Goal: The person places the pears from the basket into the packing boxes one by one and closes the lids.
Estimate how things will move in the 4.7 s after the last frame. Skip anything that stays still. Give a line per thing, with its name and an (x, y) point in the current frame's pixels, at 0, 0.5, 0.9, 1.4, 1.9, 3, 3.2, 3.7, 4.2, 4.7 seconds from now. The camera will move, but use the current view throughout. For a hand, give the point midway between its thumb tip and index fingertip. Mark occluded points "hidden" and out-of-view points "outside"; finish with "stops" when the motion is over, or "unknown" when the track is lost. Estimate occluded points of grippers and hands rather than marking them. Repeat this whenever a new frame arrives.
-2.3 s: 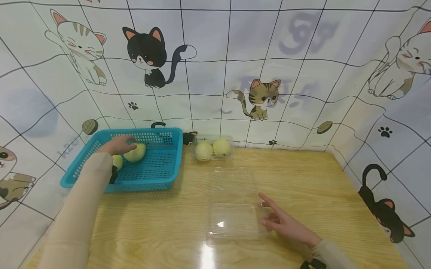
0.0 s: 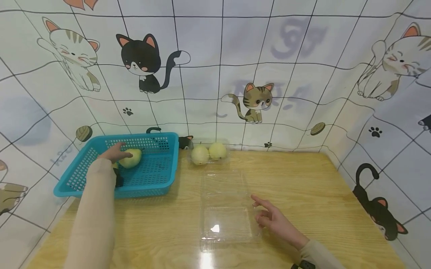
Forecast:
yellow pear: (131, 158) (131, 158) (133, 158) (134, 158) (135, 160) (137, 153) (139, 149) (140, 144) (142, 143) (146, 142)
left hand: (131, 150) (134, 153) (137, 153) (140, 155) (142, 155) (142, 146) (143, 142) (144, 136) (146, 135) (151, 133)

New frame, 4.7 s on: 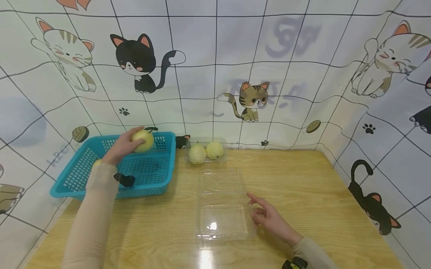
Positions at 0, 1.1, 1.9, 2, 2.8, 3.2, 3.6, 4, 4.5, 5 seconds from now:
yellow pear: (143, 141) (159, 145) (171, 151) (173, 152) (186, 161) (191, 167) (199, 173) (206, 181) (216, 190) (223, 201)
left hand: (147, 133) (164, 139) (177, 146) (178, 147) (192, 157) (197, 163) (207, 171) (214, 179) (223, 190) (230, 203)

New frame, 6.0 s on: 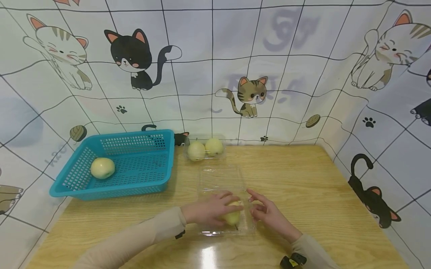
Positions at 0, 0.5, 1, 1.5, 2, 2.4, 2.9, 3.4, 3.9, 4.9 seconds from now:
yellow pear: (230, 214) (234, 215) (230, 212) (230, 210) (235, 210) (238, 210) (237, 209) (236, 209) (233, 207) (233, 207)
left hand: (238, 216) (242, 218) (233, 211) (232, 211) (239, 210) (242, 210) (241, 210) (240, 209) (231, 204) (214, 195)

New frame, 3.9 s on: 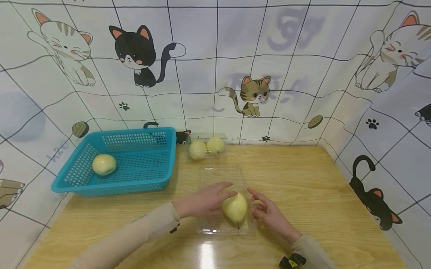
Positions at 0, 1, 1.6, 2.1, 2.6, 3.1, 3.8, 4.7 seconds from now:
left hand: (233, 203) (216, 194) (201, 182) (185, 172) (175, 160) (166, 152) (151, 140) (130, 136)

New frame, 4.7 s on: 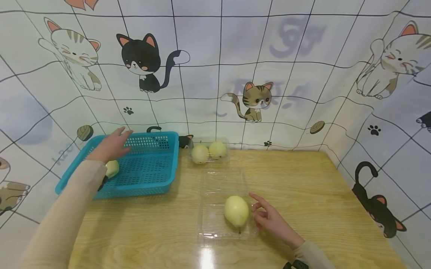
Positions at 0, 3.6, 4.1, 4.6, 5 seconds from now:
yellow pear: (110, 168) hidden (118, 154) (119, 146) (120, 143)

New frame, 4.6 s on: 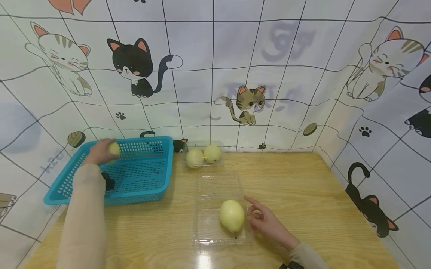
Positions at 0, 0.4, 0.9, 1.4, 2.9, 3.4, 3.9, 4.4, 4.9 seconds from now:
yellow pear: (110, 152) (112, 149) (117, 147) (122, 147) (148, 146) (157, 148) (166, 154) (176, 164) (185, 175)
left hand: (119, 148) (121, 145) (126, 146) (131, 144) (158, 146) (168, 150) (177, 155) (186, 164) (195, 177)

